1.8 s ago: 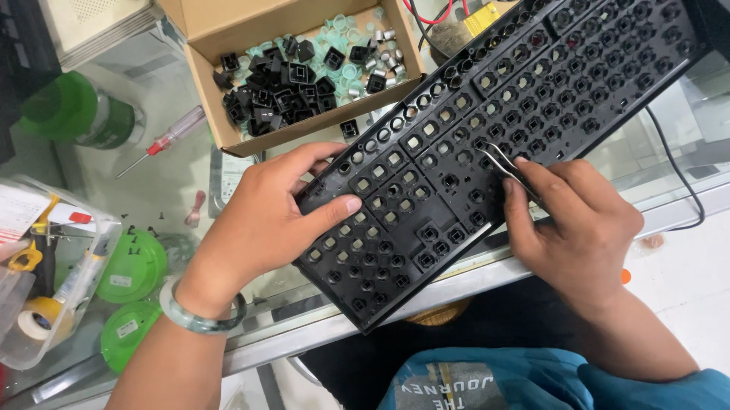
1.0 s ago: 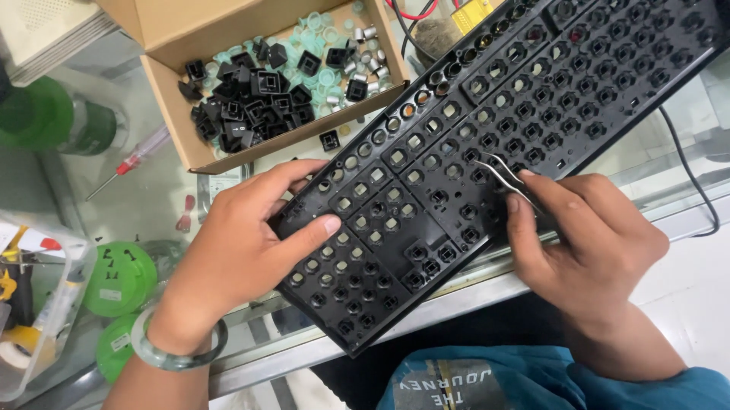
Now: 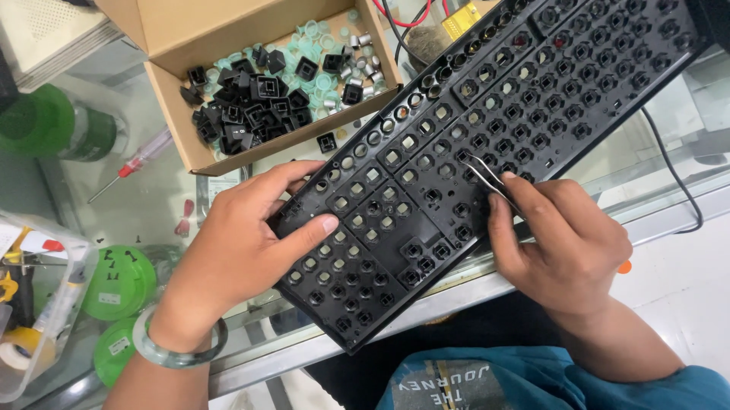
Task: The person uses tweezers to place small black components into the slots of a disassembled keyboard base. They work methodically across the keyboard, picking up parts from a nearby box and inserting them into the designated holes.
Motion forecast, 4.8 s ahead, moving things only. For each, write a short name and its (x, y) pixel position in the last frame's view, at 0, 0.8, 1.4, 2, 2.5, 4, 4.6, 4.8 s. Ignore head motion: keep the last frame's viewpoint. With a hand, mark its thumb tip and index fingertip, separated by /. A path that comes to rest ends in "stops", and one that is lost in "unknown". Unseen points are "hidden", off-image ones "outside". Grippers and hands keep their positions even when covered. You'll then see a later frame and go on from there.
curved metal tweezers: (495, 184) (517, 174) (507, 173) (509, 172) (510, 174) (504, 168) (501, 163) (491, 163)
right hand: (502, 188)/(506, 183) (520, 181)/(526, 173) (511, 177)/(516, 167) (511, 177)/(516, 168) (515, 179)/(525, 168) (511, 177)/(513, 172) (516, 176)/(514, 173) (510, 178)/(515, 192)

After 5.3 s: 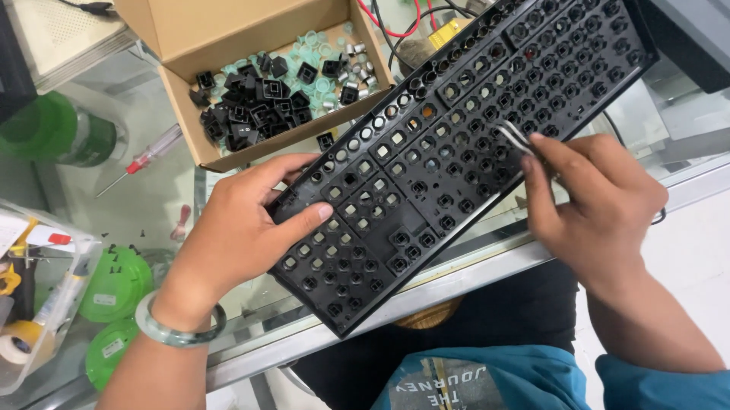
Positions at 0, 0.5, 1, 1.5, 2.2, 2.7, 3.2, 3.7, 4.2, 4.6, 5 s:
curved metal tweezers: (525, 145) (506, 148) (507, 146) (506, 146) (505, 146) (509, 143) (521, 136) (510, 132) (537, 121) (535, 122) (529, 119)
right hand: (525, 152)/(529, 143) (511, 153)/(514, 144) (512, 151)/(514, 142) (513, 152)/(514, 143) (512, 152)/(513, 144) (518, 149)/(522, 141) (523, 142)/(527, 132) (521, 140)/(521, 138) (542, 127)/(545, 117) (540, 126)/(545, 119) (537, 127)/(539, 125)

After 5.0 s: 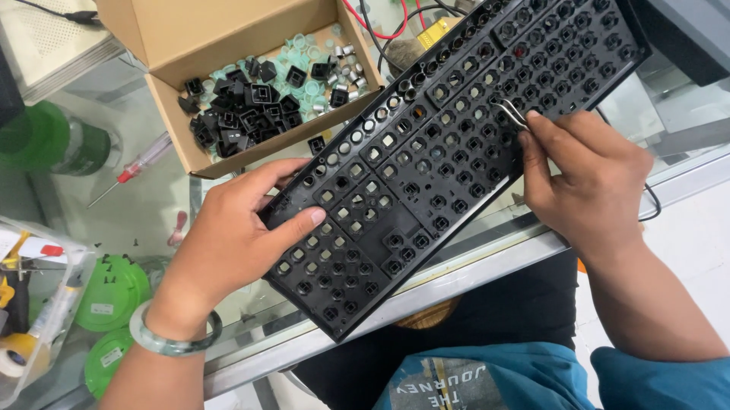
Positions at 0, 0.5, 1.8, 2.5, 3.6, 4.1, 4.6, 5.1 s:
curved metal tweezers: (519, 118) (522, 118) (551, 106) (541, 110) (533, 107) (562, 91) (556, 94) (552, 94)
right hand: (527, 126)/(529, 124) (533, 125)/(532, 117) (554, 111)/(559, 103) (546, 114)/(551, 103) (544, 112)/(545, 104) (563, 99)/(570, 87) (559, 99)/(565, 88) (557, 98)/(562, 89)

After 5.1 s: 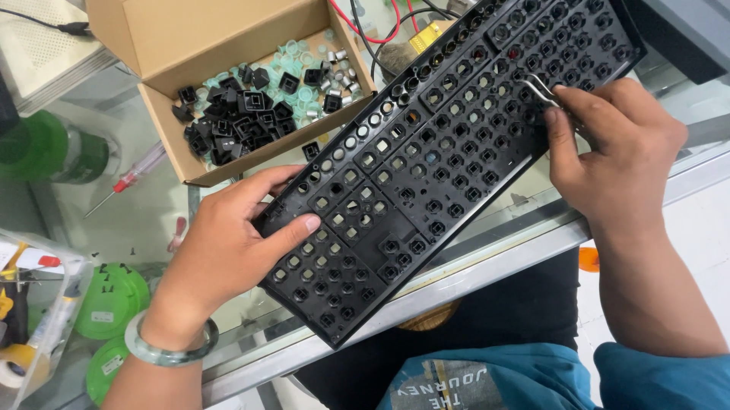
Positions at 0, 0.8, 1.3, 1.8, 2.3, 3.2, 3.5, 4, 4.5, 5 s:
curved metal tweezers: (547, 97) (539, 94) (564, 84) (559, 82) (589, 73) (570, 65) (568, 63) (565, 66) (585, 68) (591, 62)
right hand: (552, 101)/(557, 91) (553, 102)/(550, 96) (570, 92)/(576, 78) (564, 88)/(567, 80) (586, 81)/(593, 64) (583, 78)/(576, 67) (582, 75)/(577, 62) (576, 74)/(576, 60) (590, 74)/(594, 63) (595, 67)/(601, 56)

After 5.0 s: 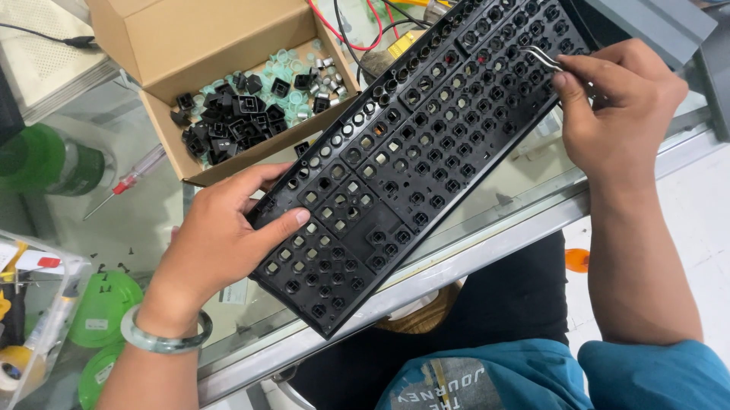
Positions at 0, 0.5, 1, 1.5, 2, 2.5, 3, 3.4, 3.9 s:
curved metal tweezers: (552, 64) (543, 70) (560, 60) (555, 57) (552, 59) (548, 57) (541, 58) (570, 47) (560, 47)
right hand: (556, 68)/(560, 58) (554, 75)/(553, 64) (564, 67)/(568, 52) (559, 65)/(565, 51) (555, 69)/(561, 54) (561, 66)/(555, 58) (553, 65)/(551, 58) (575, 57)/(578, 43) (568, 58)/(566, 45)

